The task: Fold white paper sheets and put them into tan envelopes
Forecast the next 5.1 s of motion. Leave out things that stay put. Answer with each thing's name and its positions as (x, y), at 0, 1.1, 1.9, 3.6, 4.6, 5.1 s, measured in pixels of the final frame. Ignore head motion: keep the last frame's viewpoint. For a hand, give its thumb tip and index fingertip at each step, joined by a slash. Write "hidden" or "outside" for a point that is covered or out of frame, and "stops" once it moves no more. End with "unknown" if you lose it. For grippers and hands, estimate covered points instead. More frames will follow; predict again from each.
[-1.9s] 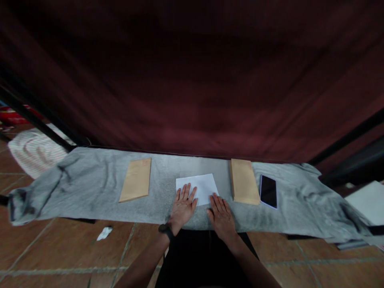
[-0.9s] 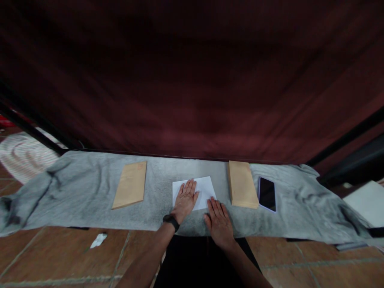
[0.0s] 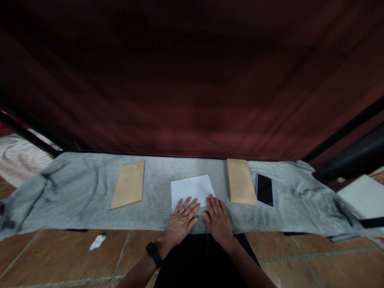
white paper sheet: (192, 193) (192, 193) (192, 193) hidden (206, 195) (199, 193)
left hand: (197, 220)/(202, 206) (183, 208)/(181, 194) (181, 204)/(178, 190) (180, 206)/(178, 194) (186, 197)/(190, 198) (187, 196)/(187, 188)
right hand: (205, 214)/(207, 199) (205, 203)/(206, 191) (206, 192)/(208, 181) unknown

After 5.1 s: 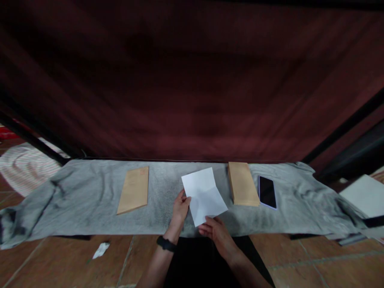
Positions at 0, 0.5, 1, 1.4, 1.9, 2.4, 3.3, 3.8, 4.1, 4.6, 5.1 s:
white paper sheet: (203, 195) (200, 200) (199, 199) (198, 200) (198, 200) (198, 200) (197, 194) stops
left hand: (192, 198)/(191, 191) (189, 207)/(190, 197) (201, 213)/(201, 202) (206, 224)/(203, 209) (206, 227)/(204, 208) (189, 227)/(195, 215) (184, 199)/(183, 202) (185, 193)/(182, 186) (184, 194)/(183, 185) (183, 194)/(184, 186) (199, 197)/(196, 186)
right hand: (205, 216)/(205, 218) (202, 222)/(200, 227) (204, 222)/(199, 228) (196, 205)/(189, 202) (193, 187)/(190, 181) (214, 223)/(209, 208) (217, 207)/(211, 202) (212, 197)/(211, 198) (211, 197)/(211, 194) (199, 199)/(199, 189) (202, 199)/(201, 188)

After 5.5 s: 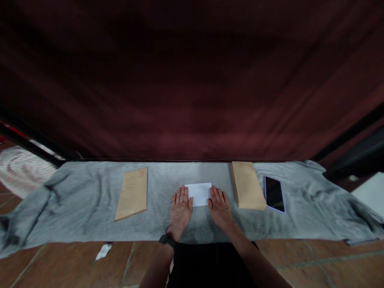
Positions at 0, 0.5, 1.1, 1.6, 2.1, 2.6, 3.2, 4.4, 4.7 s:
white paper sheet: (199, 194) (199, 194) (196, 195) (204, 188) (196, 197) stops
left hand: (190, 200)/(187, 188) (190, 200)/(187, 189) (188, 196)/(183, 189) (186, 191)/(183, 185) (188, 200)/(179, 187) (195, 204)/(196, 193) (198, 208)/(198, 194) (208, 204)/(208, 193) (210, 201)/(212, 191)
right hand: (210, 200)/(210, 189) (202, 195)/(203, 185) (207, 196)/(209, 185) (205, 191)/(200, 184) (212, 197)/(210, 195) (213, 203)/(210, 197) (202, 202)/(201, 190) (214, 218)/(209, 207) (214, 216)/(209, 207)

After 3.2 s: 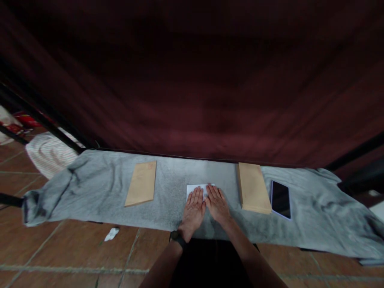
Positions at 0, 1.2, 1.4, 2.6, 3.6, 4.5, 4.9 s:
left hand: (202, 204)/(203, 191) (212, 201)/(213, 191) (214, 198)/(216, 189) (203, 220)/(204, 204) (200, 217)/(197, 200) (195, 214)/(192, 198) (198, 208)/(196, 194)
right hand: (206, 198)/(206, 188) (217, 215)/(212, 204) (217, 214)/(213, 204) (217, 217)/(214, 205) (215, 213)/(214, 199) (207, 198)/(208, 187) (210, 198)/(212, 187)

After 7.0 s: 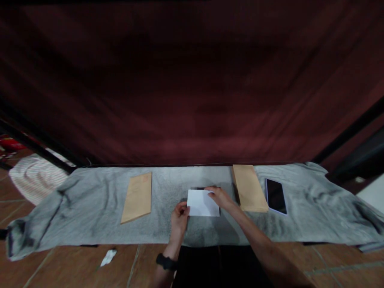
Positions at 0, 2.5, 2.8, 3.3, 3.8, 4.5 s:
tan envelope: (137, 197) (156, 202) (173, 207) (182, 217) (189, 224) (185, 221)
left hand: (190, 207)/(187, 205) (164, 221)/(169, 217) (186, 227)/(191, 220) (183, 246)/(185, 208) (195, 248)/(200, 208) (194, 237)/(194, 205)
right hand: (211, 194)/(203, 189) (204, 215)/(204, 204) (186, 215)/(184, 214) (197, 223)/(192, 218) (206, 222)/(203, 217) (214, 214)/(212, 212)

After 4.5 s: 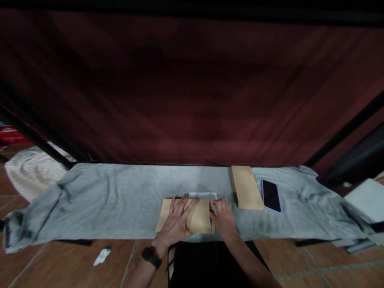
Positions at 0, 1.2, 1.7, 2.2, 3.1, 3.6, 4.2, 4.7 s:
white paper sheet: (203, 196) (203, 196) (203, 196) (203, 196) (202, 204) (206, 199) (201, 203) (200, 205)
tan envelope: (185, 216) (180, 215) (180, 217) (183, 216) (168, 212) (160, 215) (161, 217) (175, 214)
left hand: (194, 231)/(195, 201) (191, 234)/(188, 202) (189, 236)/(191, 203) (180, 231)/(184, 201) (169, 222)/(164, 199) (162, 225)/(156, 202) (163, 229)/(160, 203) (175, 228)/(175, 200)

